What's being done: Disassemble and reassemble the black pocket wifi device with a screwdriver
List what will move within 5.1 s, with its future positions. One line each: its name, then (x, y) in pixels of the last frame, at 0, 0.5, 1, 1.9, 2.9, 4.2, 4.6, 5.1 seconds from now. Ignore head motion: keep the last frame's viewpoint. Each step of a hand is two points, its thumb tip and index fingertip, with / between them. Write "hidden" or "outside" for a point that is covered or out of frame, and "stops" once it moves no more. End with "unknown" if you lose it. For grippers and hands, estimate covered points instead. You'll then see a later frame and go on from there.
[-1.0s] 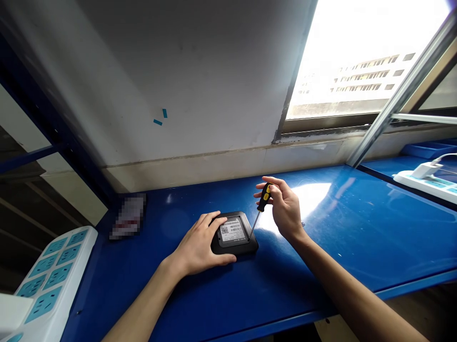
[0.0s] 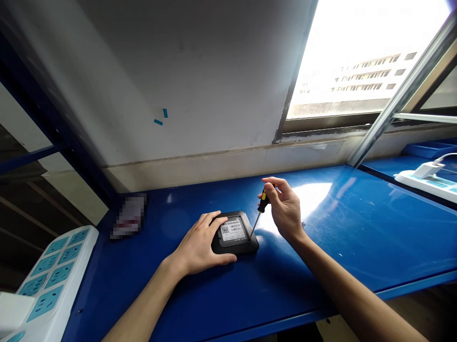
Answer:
black and yellow screwdriver: (261, 207) (261, 207) (258, 204) (239, 211) stops
right hand: (265, 183)/(262, 182) (270, 182)/(262, 180) (268, 181)/(264, 174) (248, 197)/(248, 189) (255, 191)/(246, 185) (255, 191)/(246, 184) (252, 192)/(246, 185) (249, 193)/(246, 185)

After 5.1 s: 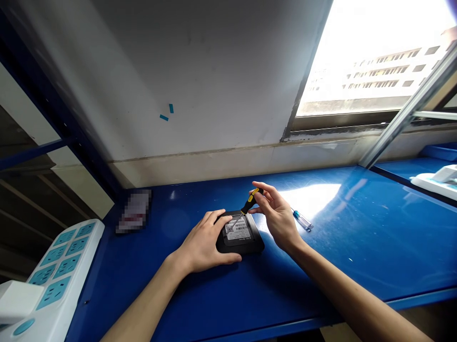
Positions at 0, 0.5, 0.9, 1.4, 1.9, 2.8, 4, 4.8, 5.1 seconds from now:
black and yellow screwdriver: (245, 209) (273, 208) (276, 226) (269, 227) stops
small screwdriver with clear blue handle: (297, 216) (297, 216) (297, 216) (296, 217) (298, 195) (252, 215) (266, 222) (307, 231) (306, 210)
right hand: (256, 193)/(253, 184) (270, 182)/(269, 182) (257, 202)/(258, 201) (296, 216)/(303, 216) (309, 183)/(309, 184) (280, 201)/(279, 191) (290, 219)/(290, 207) (314, 235)/(307, 231) (307, 212)/(294, 210)

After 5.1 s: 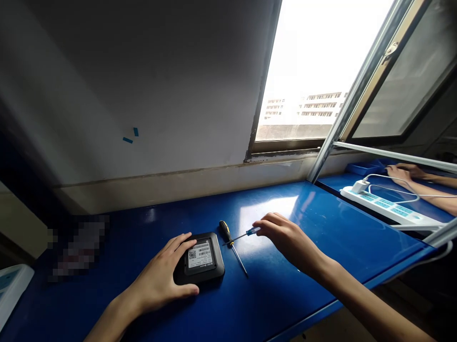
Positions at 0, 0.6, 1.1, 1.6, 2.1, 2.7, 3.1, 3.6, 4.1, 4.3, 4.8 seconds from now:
small screwdriver with clear blue handle: (250, 232) (243, 232) (244, 230) (227, 223) (245, 243) (252, 236) stops
left hand: (197, 287)/(197, 242) (195, 289)/(196, 242) (196, 290)/(197, 242) (195, 289)/(197, 244) (196, 289)/(196, 241) (197, 290)/(196, 239) (196, 289)/(198, 239) (196, 292)/(196, 235) (195, 300)/(194, 237) (196, 301)/(194, 234) (191, 303)/(193, 234)
right hand: (259, 230)/(250, 229) (252, 231)/(243, 228) (251, 229)/(244, 228) (235, 214)/(227, 222) (253, 242)/(250, 242) (251, 237)/(255, 233) (208, 229)/(213, 234) (205, 224)/(212, 231) (197, 232)/(205, 224) (196, 227)/(204, 227) (212, 296)/(201, 231)

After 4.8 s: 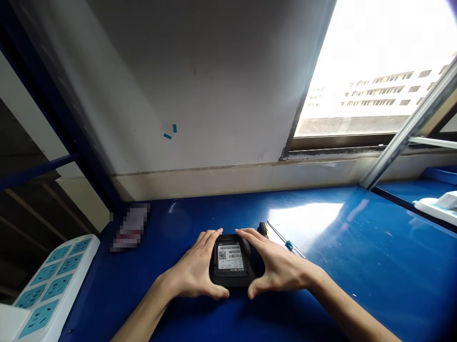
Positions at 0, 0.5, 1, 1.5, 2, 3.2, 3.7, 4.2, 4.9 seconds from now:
black wifi device casing with white label: (231, 259) (232, 261) (231, 258) (229, 259) (230, 257) (237, 240) (241, 246) (242, 225) (232, 235)
device half with green circuit board: hidden hidden hidden hidden hidden (174, 263) (159, 265) stops
left hand: (226, 300)/(226, 231) (223, 300)/(226, 233) (223, 300)/(227, 232) (223, 300)/(225, 232) (227, 302)/(226, 228) (184, 282)/(190, 227) (246, 279)/(250, 217) (255, 254)/(247, 198) (233, 259)/(218, 194)
right hand: (250, 300)/(235, 230) (252, 300)/(238, 222) (248, 292)/(236, 222) (248, 292)/(235, 223) (249, 291)/(234, 223) (251, 269)/(246, 211) (249, 280)/(245, 211) (243, 277)/(250, 204) (243, 272)/(240, 208)

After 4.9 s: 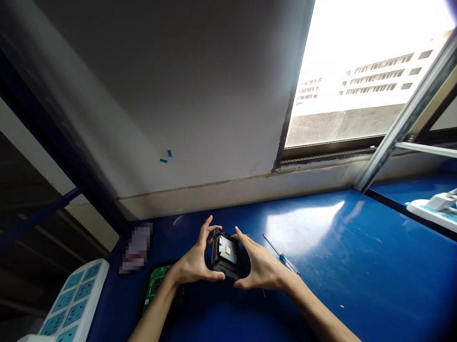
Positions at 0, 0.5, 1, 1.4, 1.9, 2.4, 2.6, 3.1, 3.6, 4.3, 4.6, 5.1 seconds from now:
black wifi device casing with white label: (226, 255) (222, 253) (229, 308) (228, 306) (223, 284) (230, 295) stops
black and yellow screwdriver: (256, 248) (256, 248) (256, 248) (256, 248) (256, 261) (246, 249) (243, 253) (242, 254) (242, 255) (236, 257) stops
left hand: (226, 280)/(211, 215) (212, 280)/(212, 219) outside/(216, 274) outside/(216, 279) (217, 315)/(212, 260) (221, 337)/(220, 272) (221, 332)/(218, 270) (221, 334)/(218, 270) (221, 334)/(219, 270) stops
right hand: (238, 288)/(233, 225) (240, 281)/(231, 223) outside/(228, 263) outside/(230, 263) (245, 242)/(248, 234) (253, 243)/(255, 226) (250, 252)/(248, 235) (250, 253)/(248, 236) (250, 254)/(247, 237) (238, 258)/(238, 243) (242, 261)/(233, 243) (239, 261)/(237, 241)

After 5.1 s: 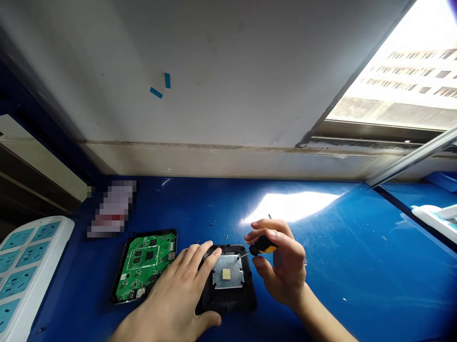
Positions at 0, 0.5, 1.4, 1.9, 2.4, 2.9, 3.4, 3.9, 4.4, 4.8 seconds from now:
black and yellow screwdriver: (256, 249) (258, 253) (259, 252) (259, 248) (260, 248) (258, 249) (259, 252) (261, 259) (262, 255) (260, 253)
right hand: (257, 253)/(268, 234) (277, 262)/(268, 240) (276, 269)/(271, 239) (263, 246)/(272, 232) (265, 257)/(271, 232) (265, 249)/(276, 237) (259, 267)/(274, 239) (292, 287)/(276, 251) (286, 260)/(281, 242) (268, 251)/(287, 241)

